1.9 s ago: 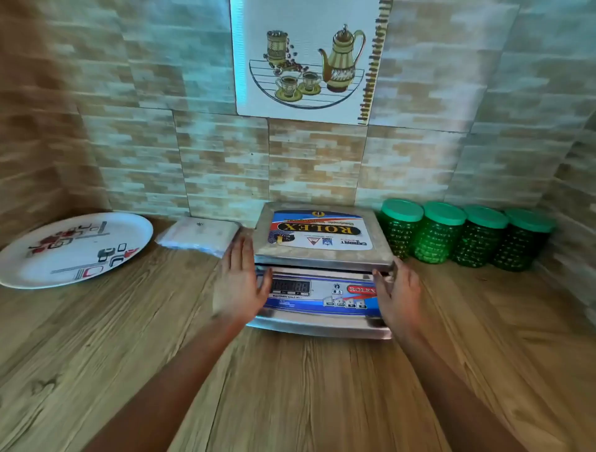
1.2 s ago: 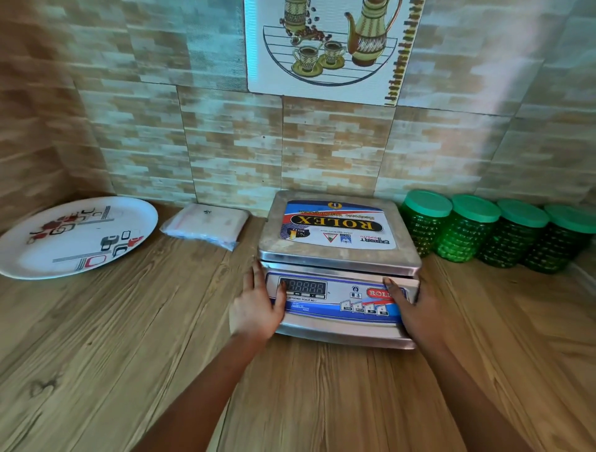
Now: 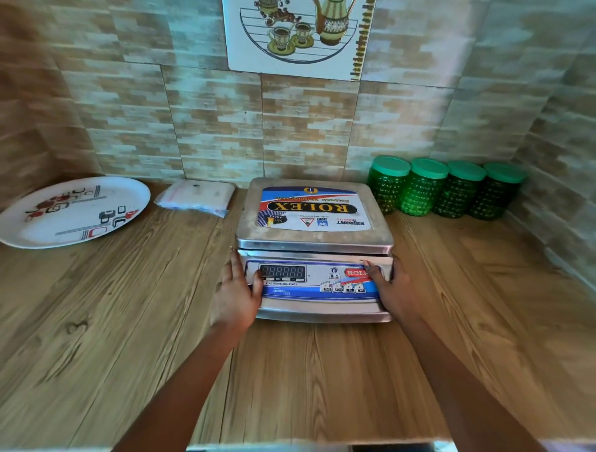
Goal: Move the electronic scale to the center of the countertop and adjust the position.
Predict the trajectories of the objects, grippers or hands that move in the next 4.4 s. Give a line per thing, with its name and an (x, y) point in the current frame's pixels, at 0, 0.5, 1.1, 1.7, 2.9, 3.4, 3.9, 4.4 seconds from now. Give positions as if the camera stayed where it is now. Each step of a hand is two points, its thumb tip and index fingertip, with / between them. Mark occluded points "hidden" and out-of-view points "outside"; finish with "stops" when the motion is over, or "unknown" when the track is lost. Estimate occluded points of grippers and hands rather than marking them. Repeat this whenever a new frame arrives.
steel electronic scale: (315, 246) (314, 268) (314, 273) (289, 263) stops
green studded jar of peanuts: (458, 189) (458, 189) (458, 189) (458, 189) (458, 189) (458, 189) (460, 190) (498, 202)
dark green studded jar: (495, 191) (495, 191) (495, 191) (495, 191) (495, 191) (495, 191) (496, 193) (548, 212)
round green jar lid: (467, 171) (467, 171) (467, 171) (467, 171) (467, 171) (467, 171) (467, 173) (509, 180)
left hand: (256, 273)/(231, 249) (245, 313)/(217, 282) (252, 340)/(213, 307) (388, 352)/(363, 293) (536, 239)/(512, 205) (485, 181)/(470, 148) (486, 189)/(457, 154) (539, 201)/(507, 153)
right hand: (365, 261)/(375, 262) (374, 297)/(383, 293) (378, 317)/(399, 305) (419, 329)/(431, 292) (544, 221)/(545, 200) (492, 178)/(501, 153) (489, 190)/(495, 156) (547, 207)/(542, 166)

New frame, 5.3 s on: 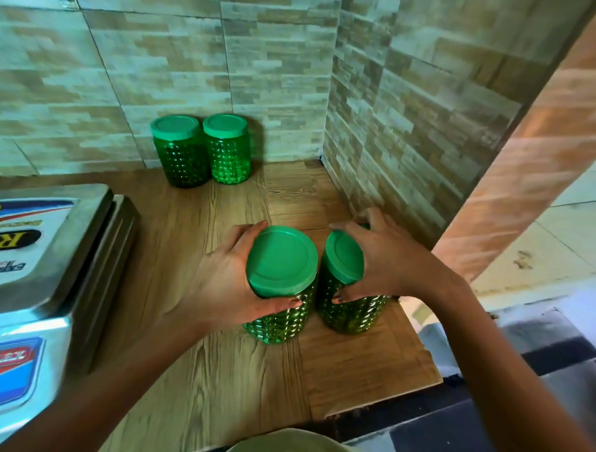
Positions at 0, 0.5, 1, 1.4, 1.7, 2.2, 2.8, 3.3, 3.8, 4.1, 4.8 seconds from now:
green studded jar: (181, 151) (181, 151) (181, 151) (184, 151) (185, 152) (222, 139) (275, 211) (276, 217) (272, 225) stops
bright green studded jar: (228, 149) (228, 149) (228, 149) (226, 149) (228, 150) (288, 144) (329, 210) stops
dark green studded jar: (354, 282) (359, 285) (373, 290) stops
left hand: (299, 306)/(269, 216) (289, 328)/(265, 212) (207, 155)/(189, 108) (193, 151)/(164, 110) (200, 152)/(170, 112) (237, 141)/(213, 83) (286, 228)/(272, 157) (286, 236)/(275, 173) (261, 202)/(258, 161) (206, 205)/(209, 165) outside
right hand: (332, 305)/(329, 221) (324, 286)/(318, 207) (233, 137)/(233, 102) (205, 145)/(221, 112) (210, 145)/(227, 113) (273, 139)/(276, 98) (327, 219)/(322, 163) (322, 232)/(320, 173) (290, 190)/(295, 140) (235, 192)/(235, 140) outside

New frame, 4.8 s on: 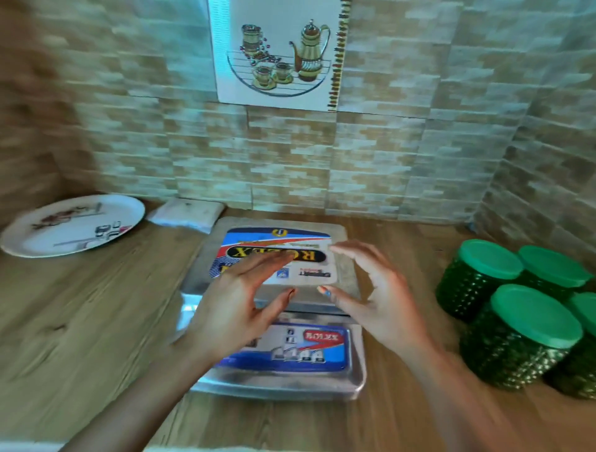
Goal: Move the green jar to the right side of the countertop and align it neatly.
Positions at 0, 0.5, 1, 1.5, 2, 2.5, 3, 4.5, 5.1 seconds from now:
left hand: (293, 290)/(293, 256) (235, 302)/(222, 259) (224, 352)/(186, 325) (223, 353)/(186, 325) (223, 351)/(188, 324) (202, 358)/(180, 326) (160, 369)/(150, 339) (167, 366)/(150, 334) (166, 367)/(152, 336)
right hand: (325, 291)/(326, 247) (321, 300)/(340, 259) (338, 351)/(340, 352) (337, 349)/(338, 348) (341, 348)/(342, 352) (377, 368)/(389, 356) stops

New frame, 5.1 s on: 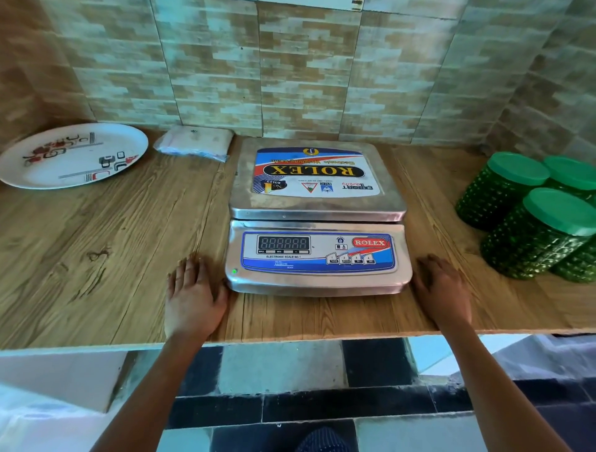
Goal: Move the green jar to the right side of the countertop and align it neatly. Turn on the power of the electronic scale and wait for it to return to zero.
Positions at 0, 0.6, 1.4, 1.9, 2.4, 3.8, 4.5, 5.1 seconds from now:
left hand: (220, 281)/(198, 256) (219, 283)/(197, 257) (223, 284)/(197, 261) (215, 285)/(199, 262) (159, 222)/(159, 215) (164, 143)/(160, 139) (164, 145)/(179, 139) (176, 152)/(183, 148)
right hand: (412, 270)/(420, 260) (413, 270)/(421, 260) (414, 272)/(420, 262) (421, 255)/(420, 246) (293, 193)/(291, 184) (222, 146)/(233, 143) (197, 156)/(201, 150) (203, 166)/(208, 153)

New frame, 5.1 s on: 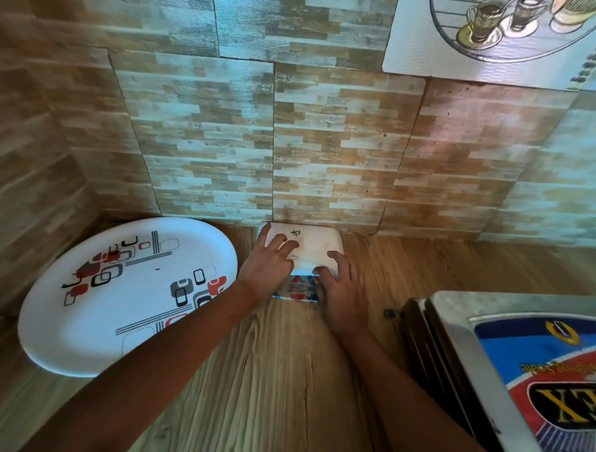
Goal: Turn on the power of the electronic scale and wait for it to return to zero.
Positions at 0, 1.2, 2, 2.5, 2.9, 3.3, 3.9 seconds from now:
transparent plastic zip bag: hidden (283, 319) outside outside outside outside outside
white packet of plastic bags: (302, 259) (297, 245) stops
left hand: (277, 272)/(284, 263) (288, 270)/(283, 265) outside outside outside outside outside
right hand: (313, 292)/(320, 273) (318, 295)/(341, 256) outside unknown

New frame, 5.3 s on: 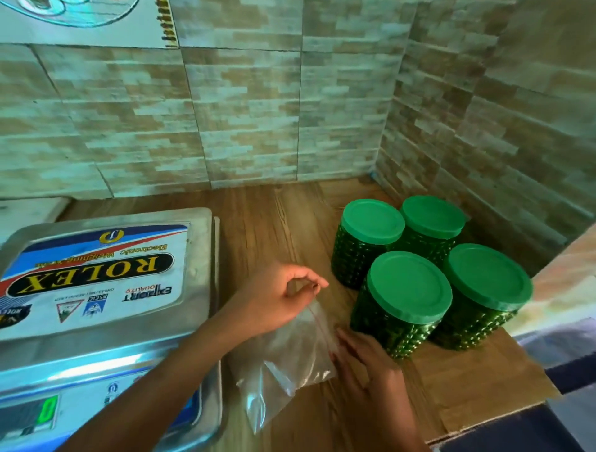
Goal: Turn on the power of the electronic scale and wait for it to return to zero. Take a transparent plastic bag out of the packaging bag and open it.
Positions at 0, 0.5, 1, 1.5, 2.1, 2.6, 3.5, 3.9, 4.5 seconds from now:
green studded jar of peanuts: (399, 305) (397, 305) (379, 316) (368, 311) (370, 306) (373, 312) (395, 312) (400, 311) (397, 317)
round green jar lid: (409, 285) (415, 287) (403, 295) (403, 292) (398, 279) (297, 237) (294, 259) stops
transparent plastic zip bag: (282, 362) (282, 362) (282, 362) (282, 362) (282, 362) (282, 362) (293, 376) (313, 337) (322, 325)
left hand: (322, 287)/(333, 283) (430, 333)/(413, 253) (412, 331)/(438, 277) (450, 322)/(375, 274) (430, 311)/(395, 245) (327, 259)/(287, 219) (326, 335)/(334, 335) (332, 333)/(319, 333) (341, 335)/(320, 295)
right hand: (335, 353)/(333, 331) (382, 353)/(432, 328) (372, 357)/(405, 290) (363, 358)/(394, 294) (363, 362)/(402, 288) (369, 362)/(408, 286) (388, 372)/(425, 291) (397, 387)/(446, 282) (407, 410)/(437, 283)

